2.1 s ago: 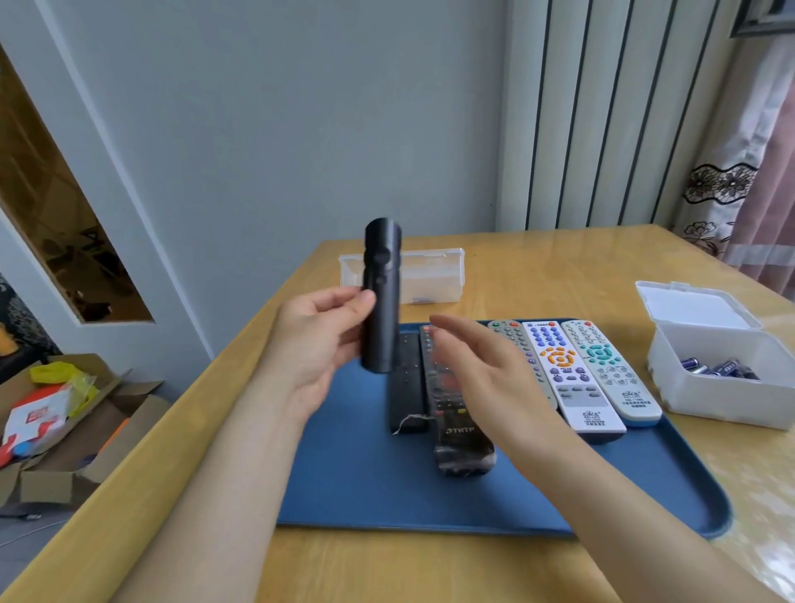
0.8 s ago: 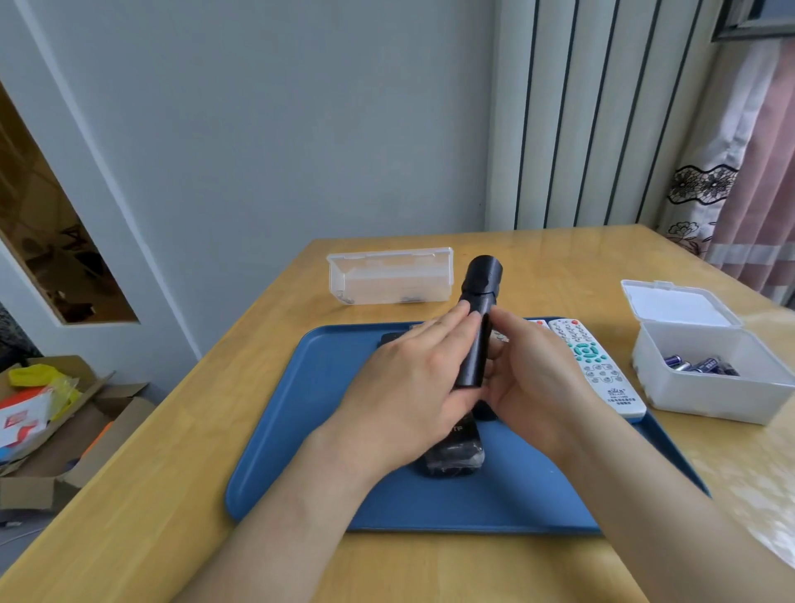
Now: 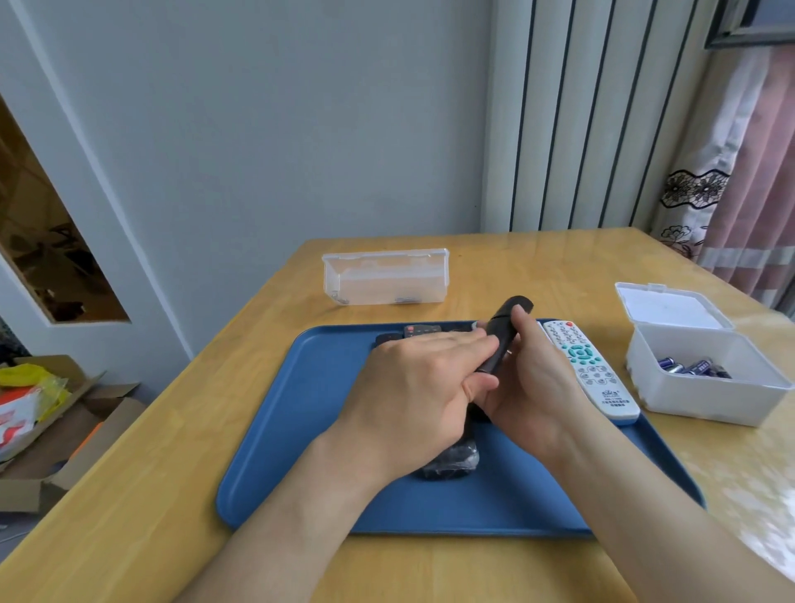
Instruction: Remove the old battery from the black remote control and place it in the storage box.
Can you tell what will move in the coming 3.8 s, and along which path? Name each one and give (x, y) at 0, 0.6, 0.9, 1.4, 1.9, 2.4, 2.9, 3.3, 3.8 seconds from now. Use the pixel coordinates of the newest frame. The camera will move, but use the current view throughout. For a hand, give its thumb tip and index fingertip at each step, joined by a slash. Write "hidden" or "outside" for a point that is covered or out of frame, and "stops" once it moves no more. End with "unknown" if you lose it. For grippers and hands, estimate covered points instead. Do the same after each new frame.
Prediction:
slim black remote control: (497, 338) (505, 341) (506, 349) (504, 346) (445, 345) (447, 316) (490, 326) (440, 365) (468, 319)
black battery cover: (489, 356) (498, 373) (503, 378) (477, 370) (449, 361) (420, 352) (335, 372) (333, 416) (331, 491)
purple battery: hidden hidden hidden hidden hidden hidden (444, 353) (420, 409) (451, 362)
purple battery: hidden hidden hidden hidden hidden hidden (452, 362) (434, 411) (465, 365)
left hand: (489, 366)/(490, 340) (488, 409)/(492, 353) (514, 398)/(509, 346) (481, 355)/(505, 332) (405, 345)/(428, 337) (437, 354)/(419, 323) (341, 381)/(329, 353) (317, 437)/(329, 425) (455, 377)/(462, 333)
right hand: (508, 304)/(472, 326) (498, 311)/(479, 312) (494, 314)/(473, 324) (496, 312)/(492, 321) (423, 305)/(422, 316) (444, 296)/(440, 277) (493, 288)/(486, 281) (440, 321)/(399, 344) (464, 280)/(435, 293)

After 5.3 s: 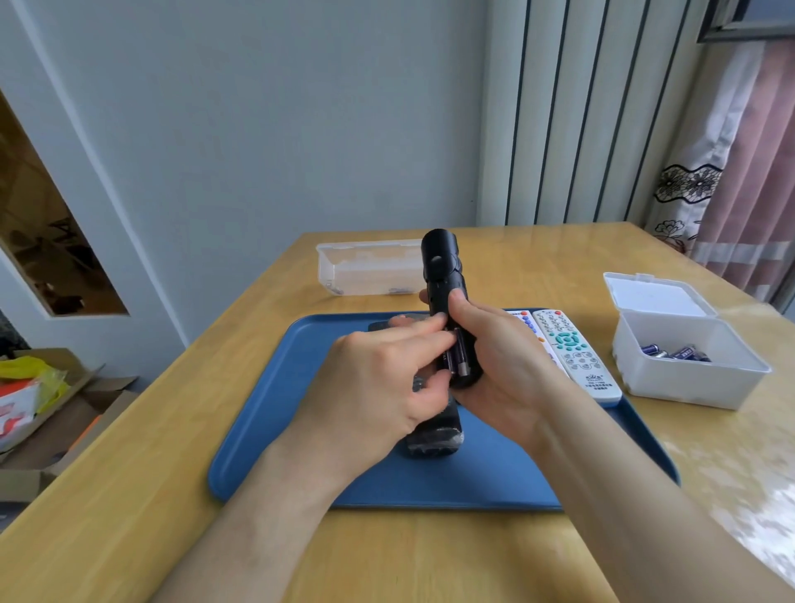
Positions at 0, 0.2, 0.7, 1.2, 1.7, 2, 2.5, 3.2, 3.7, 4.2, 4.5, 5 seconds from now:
slim black remote control: (450, 307) (454, 304) (454, 307) (449, 295) (457, 288) (396, 312) (381, 298) (418, 299) (425, 287) (420, 333) (464, 353) (449, 328)
purple battery: (452, 358) (450, 354) (448, 348) (443, 344) (448, 333) (434, 362) (417, 357) (426, 349) (422, 338) (411, 346) (404, 350) (393, 359)
purple battery: (462, 357) (461, 351) (461, 349) (456, 345) (462, 336) (445, 357) (428, 352) hidden hidden (445, 308) (472, 295) (467, 282)
left hand: (442, 369)/(454, 337) (436, 358)/(459, 335) (443, 358)/(456, 326) (443, 359)/(434, 322) (443, 336)/(439, 299) (376, 279)/(391, 306) (369, 277)/(375, 281) (403, 313)/(401, 272) (429, 341)/(429, 325) (406, 321)/(405, 291) (479, 357)/(473, 355) (451, 341)/(449, 330)
right hand: (446, 290)/(410, 298) (448, 286)/(414, 295) (450, 290)/(410, 300) (447, 283)/(405, 280) (458, 270)/(413, 274) (403, 310)/(379, 337) (397, 336)/(374, 332) (433, 372)/(406, 341) (429, 327)/(411, 312) (436, 303)/(429, 314) (467, 269)/(445, 271) (469, 275)/(457, 265)

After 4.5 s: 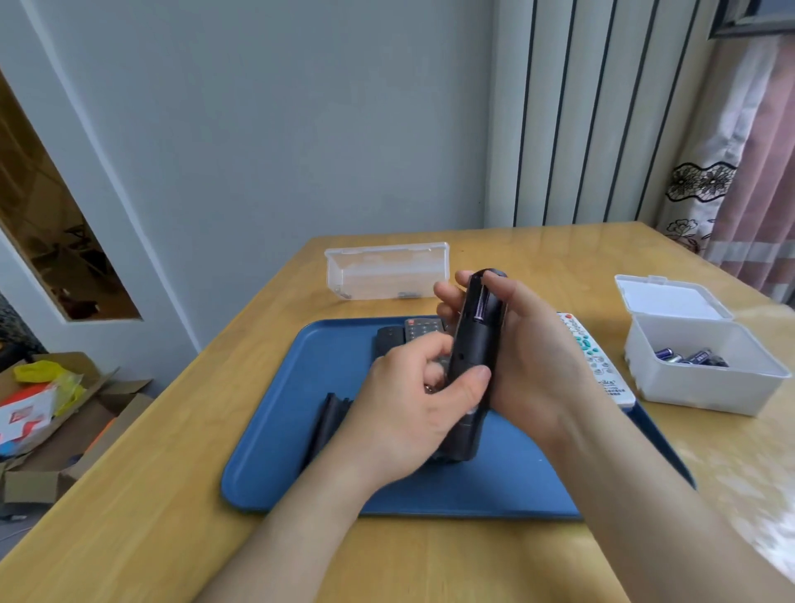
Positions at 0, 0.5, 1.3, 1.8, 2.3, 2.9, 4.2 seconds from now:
slim black remote control: (473, 361) (458, 335) (408, 307) (403, 310) (454, 329) (459, 334) (468, 339)
purple battery: (414, 358) (402, 367) (365, 346) hidden hidden hidden hidden
purple battery: (481, 302) (476, 289) (426, 367) (436, 340) (468, 292) (480, 301) (472, 328)
left hand: (489, 365)/(483, 363) (461, 349)/(458, 337) (413, 314)/(424, 329) (388, 322)/(355, 246) (470, 375)/(458, 350) (477, 373)/(486, 341) (484, 330)/(492, 291)
right hand: (476, 276)/(454, 277) (478, 282)/(465, 272) (417, 340)/(418, 352) (430, 342)/(408, 332) (477, 274)/(453, 275) (484, 282)/(464, 275) (490, 320)/(449, 291)

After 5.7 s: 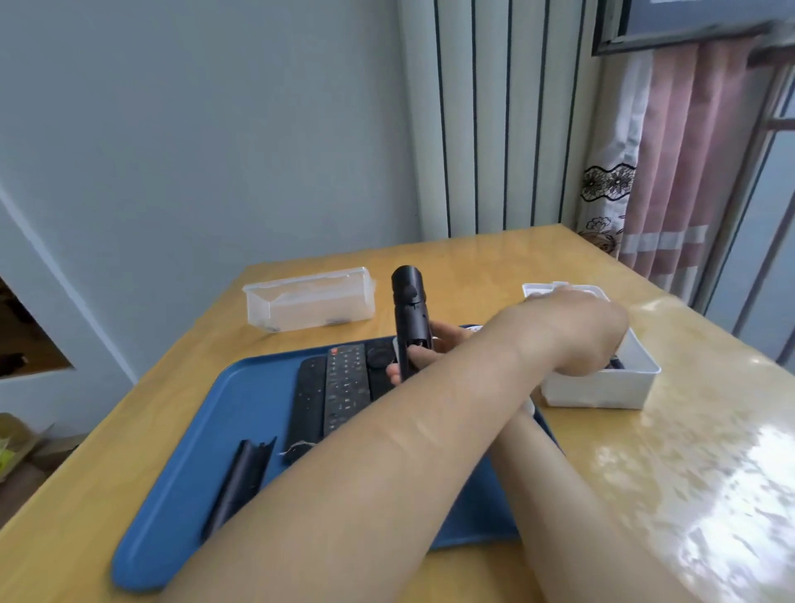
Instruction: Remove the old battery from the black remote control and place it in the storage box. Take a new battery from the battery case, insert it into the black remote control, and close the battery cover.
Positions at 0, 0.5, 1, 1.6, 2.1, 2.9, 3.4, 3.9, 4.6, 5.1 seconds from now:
slim black remote control: hidden (422, 330) (399, 318) (350, 278) (352, 278) (366, 269) (362, 311) (381, 336) (365, 344) (364, 346)
purple battery: hidden hidden hidden (338, 320) (303, 320) (320, 273) (333, 340) (346, 356) stops
purple battery: hidden hidden hidden hidden hidden (314, 283) (334, 354) hidden hidden (289, 381)
clear plastic battery case: (311, 300) (311, 300) (305, 314) (286, 306) stops

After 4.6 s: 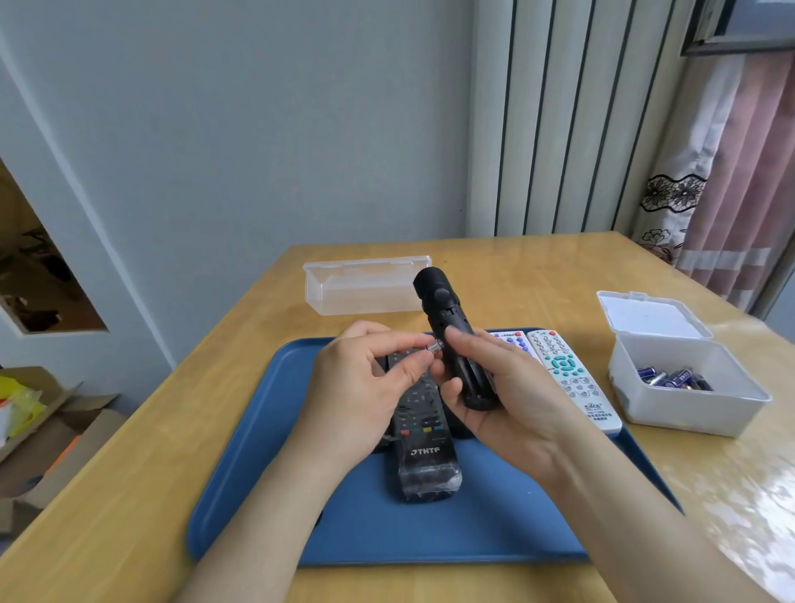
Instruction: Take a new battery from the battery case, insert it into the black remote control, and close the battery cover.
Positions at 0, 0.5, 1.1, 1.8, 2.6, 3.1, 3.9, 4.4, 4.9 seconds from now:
slim black remote control: (456, 338) (447, 341) (464, 336) (445, 334) (440, 342) (435, 333) (434, 322) (455, 310) (433, 336)
purple battery: (431, 349) (444, 350) (447, 363) (450, 376) (451, 371) (449, 375) (445, 368) (465, 341) (445, 365)
purple battery: hidden (386, 369) hidden hidden (392, 354) (417, 353) (429, 358) (452, 343) (433, 367)
left hand: (429, 351)/(439, 338) (446, 342)/(460, 324) (480, 389)/(479, 367) (447, 371)/(446, 367) (410, 369)/(407, 327) (434, 356)/(421, 333) (432, 347)/(431, 331) (438, 356)/(452, 339) (347, 466)/(336, 422)
right hand: (441, 333)/(432, 334) (449, 334)/(424, 334) (464, 326)/(432, 333) (432, 340)/(418, 332) (433, 373)/(410, 337) (428, 362)/(405, 314) (429, 353)/(406, 307) (440, 345)/(424, 300) (424, 380)/(417, 320)

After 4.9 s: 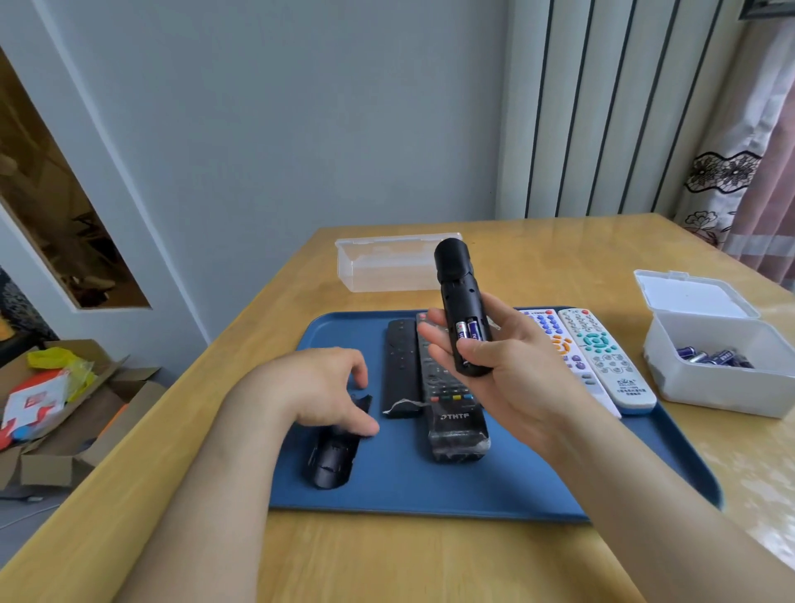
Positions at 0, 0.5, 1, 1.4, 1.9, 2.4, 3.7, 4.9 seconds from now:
slim black remote control: (463, 307) (454, 310) (470, 309) (465, 308) (461, 310) (449, 313) (422, 334) (346, 388)
black battery cover: (338, 445) (418, 364) (464, 322) (471, 329) (469, 333) (460, 334) hidden hidden
purple battery: (475, 336) (464, 349) hidden hidden hidden hidden hidden hidden
purple battery: (462, 337) (452, 351) hidden hidden hidden hidden hidden hidden
left hand: (378, 428)/(367, 389) (414, 324)/(433, 297) (505, 367)/(453, 266) (488, 398)/(461, 265) (497, 391)/(468, 272) (494, 403)/(447, 260) (427, 304)/(406, 282) (360, 308)/(362, 307)
right hand: (453, 349)/(448, 292) (440, 353)/(426, 294) (451, 350)/(437, 289) (466, 292)/(435, 282) (462, 302)/(440, 276) (456, 311)/(428, 292) (415, 356)/(399, 353) (470, 269)/(468, 242)

